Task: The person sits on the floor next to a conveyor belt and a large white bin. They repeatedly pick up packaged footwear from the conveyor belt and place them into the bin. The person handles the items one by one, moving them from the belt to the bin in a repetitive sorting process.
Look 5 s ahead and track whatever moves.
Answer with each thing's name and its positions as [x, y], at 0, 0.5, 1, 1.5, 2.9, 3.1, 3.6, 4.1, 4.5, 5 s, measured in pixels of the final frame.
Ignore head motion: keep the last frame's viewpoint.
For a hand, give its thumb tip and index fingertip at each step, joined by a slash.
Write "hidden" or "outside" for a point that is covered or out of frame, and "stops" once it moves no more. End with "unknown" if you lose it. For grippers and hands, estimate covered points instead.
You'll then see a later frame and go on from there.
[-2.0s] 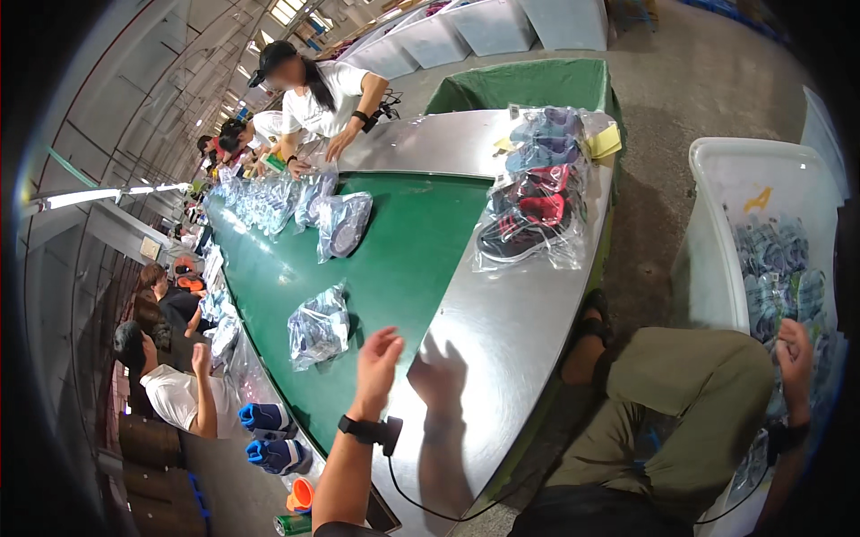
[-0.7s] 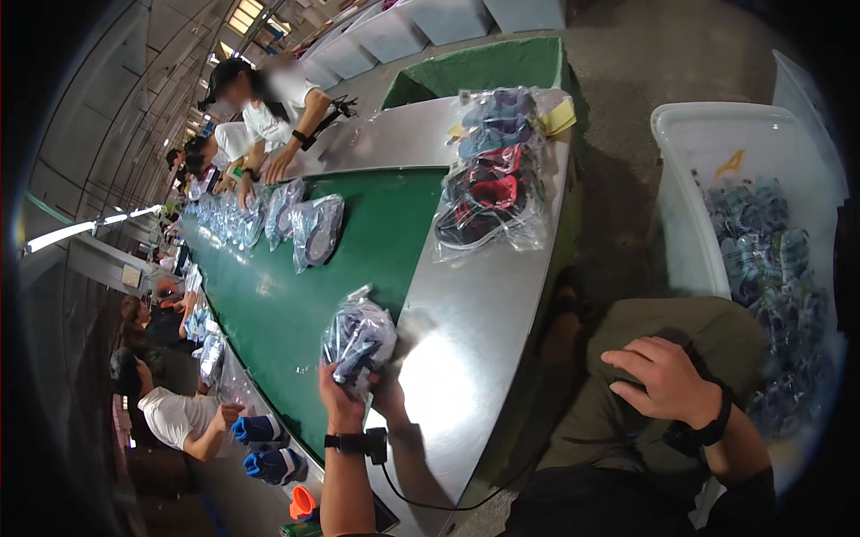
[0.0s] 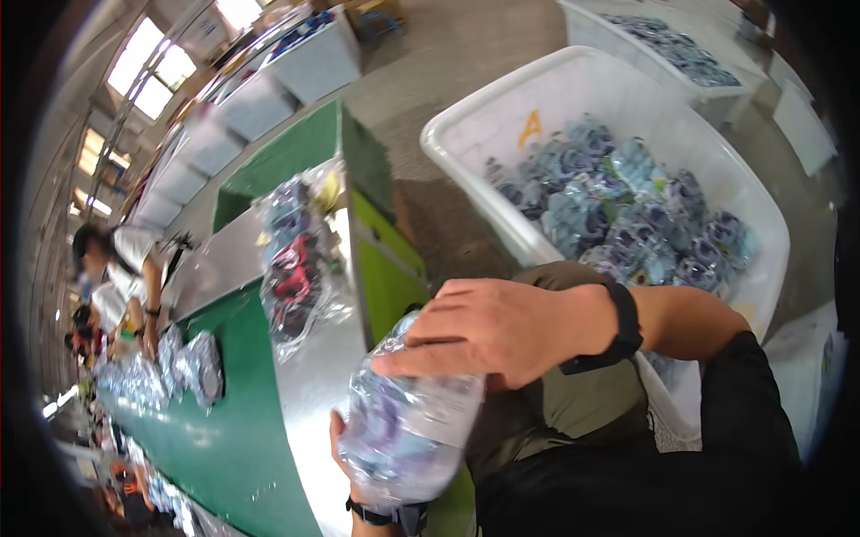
bagged pair of light blue shoes: [410, 416] [546, 139] [557, 217] hidden hidden hidden hidden hidden hidden hidden
bagged pair of light blue shoes: [202, 367] [202, 367] [202, 367] [202, 367] [202, 367] [202, 367] [220, 411] [223, 411] [246, 398] [284, 387]
left hand: [333, 415]/[373, 393] [310, 420]/[323, 409] [318, 421]/[327, 415] [325, 412]/[331, 405] [220, 433]/[249, 423] [227, 438]/[257, 430] [214, 413]/[213, 443] [225, 421]/[237, 431] [262, 438]/[240, 436] [276, 415]/[256, 416]
right hand: [459, 384]/[378, 361] [553, 159]/[563, 125] [561, 257]/[561, 247] [537, 290]/[517, 265] [500, 347]/[484, 324] [497, 348]/[482, 324] [498, 349]/[483, 324] [492, 347]/[479, 324] [495, 348]/[475, 321] [493, 345]/[471, 319]

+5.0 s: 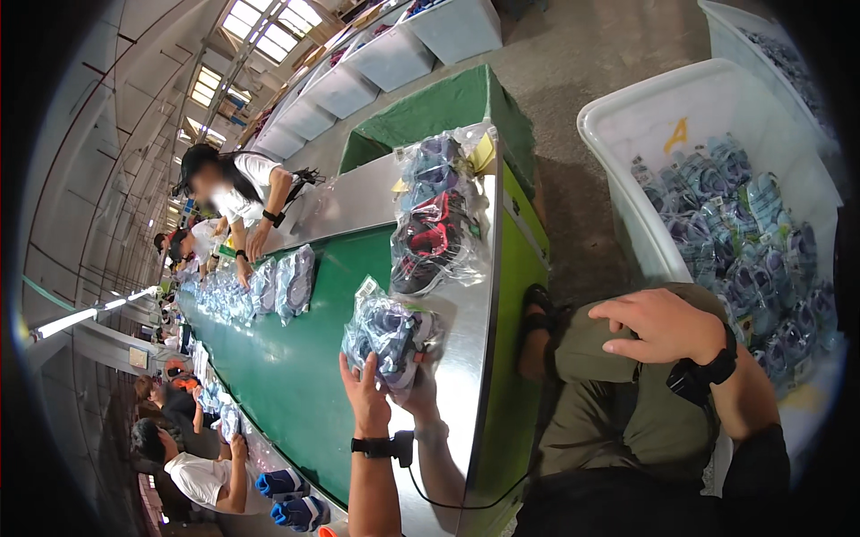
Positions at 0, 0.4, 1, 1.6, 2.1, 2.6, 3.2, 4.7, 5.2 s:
bagged pair of light blue shoes: hidden hidden [697, 251] [697, 251] [697, 251] [697, 251] [697, 251] [679, 251] [684, 264]
bagged pair of light blue shoes: [390, 336] [449, 365] [531, 366] [556, 374] [582, 382] [733, 174] [732, 227] [722, 228] [722, 228]
left hand: [370, 359]/[346, 355] [391, 382]/[420, 361] [479, 417]/[426, 356] [485, 397]/[470, 352] [464, 401]/[501, 388] [451, 380]/[457, 369] [454, 385]/[457, 376] [439, 393]/[436, 384] [441, 390]/[440, 380]
right hand: [612, 349]/[599, 317] [603, 345]/[584, 316] [588, 370]/[575, 316] [613, 355]/[588, 320] [600, 379]/[574, 335] [730, 179]/[748, 159] [707, 238]/[710, 236] [667, 256]/[671, 234] [678, 275]/[678, 253]

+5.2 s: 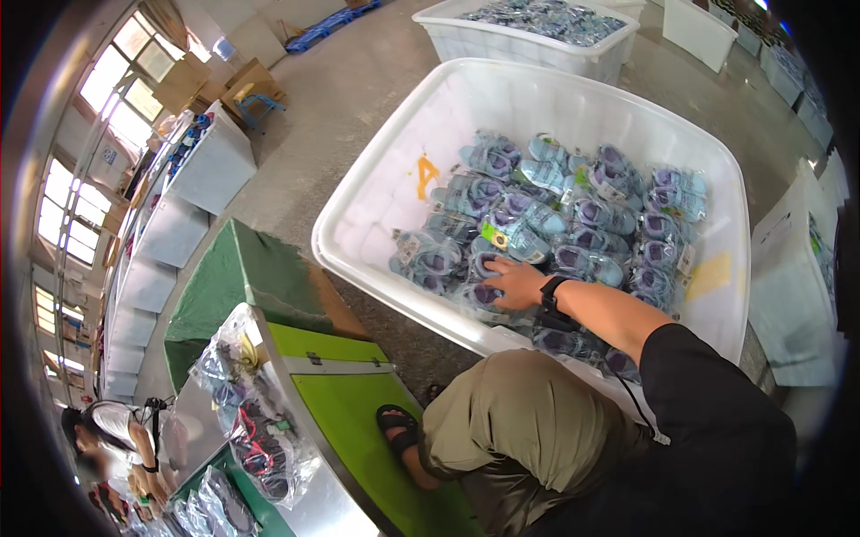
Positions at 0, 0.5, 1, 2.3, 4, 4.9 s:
bagged pair of light blue shoes: [226, 503] [226, 503] [234, 500] [295, 522] [544, 179] hidden
left hand: outside [379, 529]/[379, 515] [246, 521]/[242, 523] outside outside/[352, 516] outside
right hand: [500, 303]/[487, 283] [489, 352]/[469, 344] [482, 474]/[457, 463] [481, 488]/[455, 479] [547, 218]/[553, 196] [462, 446]/[431, 434]

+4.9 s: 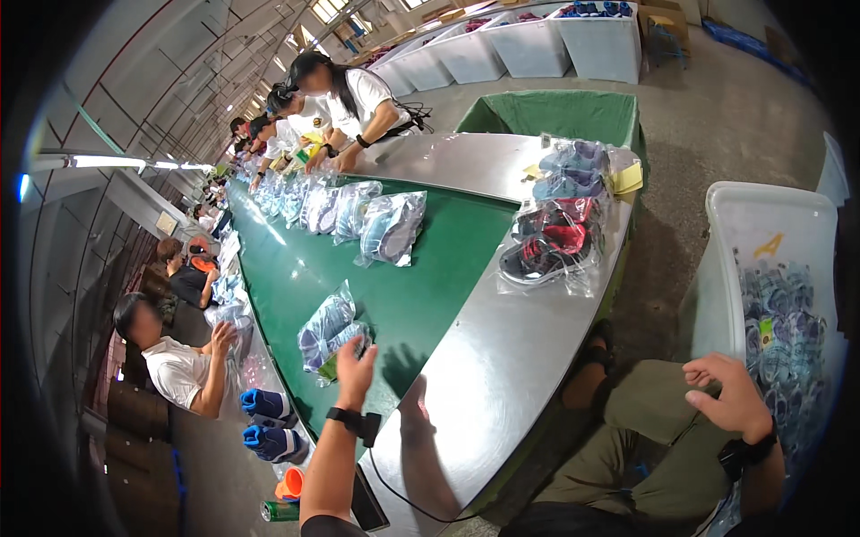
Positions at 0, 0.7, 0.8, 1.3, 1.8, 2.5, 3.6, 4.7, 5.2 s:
bagged pair of light blue shoes: [332, 336] [365, 352] [368, 352] [404, 342] [725, 425] [816, 286] [814, 355] hidden hidden
bagged pair of light blue shoes: [392, 228] [392, 228] [392, 228] [392, 228] [392, 228] [392, 228] [392, 228] [392, 228] [440, 248]
left hand: [373, 348]/[360, 339] [327, 363]/[318, 362] [337, 365]/[340, 364] [341, 359]/[364, 353] [502, 387]/[522, 389] [525, 354]/[534, 357] [514, 367]/[512, 357] [469, 308]/[473, 302] [400, 251]/[389, 259]
right hand: [689, 401]/[688, 372] [686, 409]/[684, 382] [686, 409]/[684, 382] [681, 415]/[678, 384] [650, 433]/[662, 405] [814, 302]/[830, 271] [802, 371]/[815, 350] [683, 398]/[670, 376] [673, 368]/[669, 348]

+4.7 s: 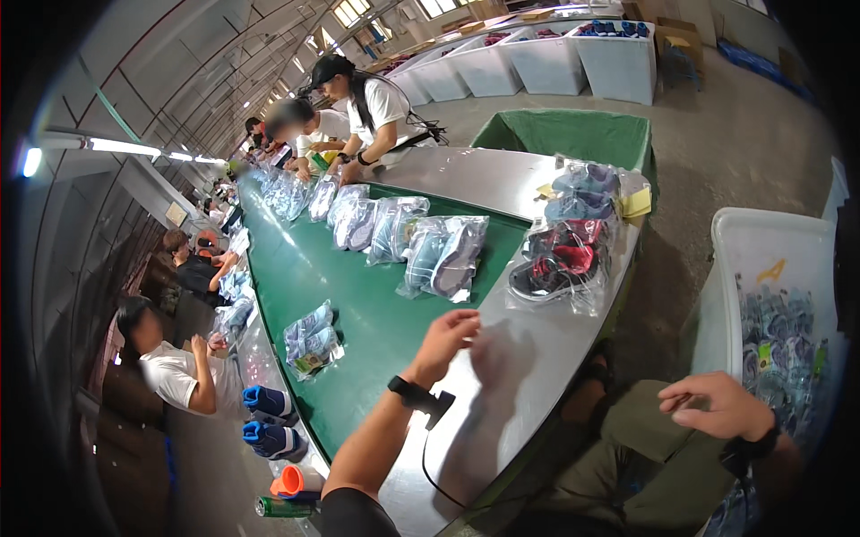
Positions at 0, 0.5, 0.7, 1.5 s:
bagged pair of light blue shoes: [445, 258] [449, 261] [453, 260] [471, 333]
left hand: [475, 321]/[479, 315] [411, 260]/[398, 268] [427, 264]/[424, 271] [426, 339]/[431, 319]
right hand: [677, 417]/[665, 396] [670, 388]/[666, 369] [668, 389]/[665, 372] [657, 391]/[653, 373]

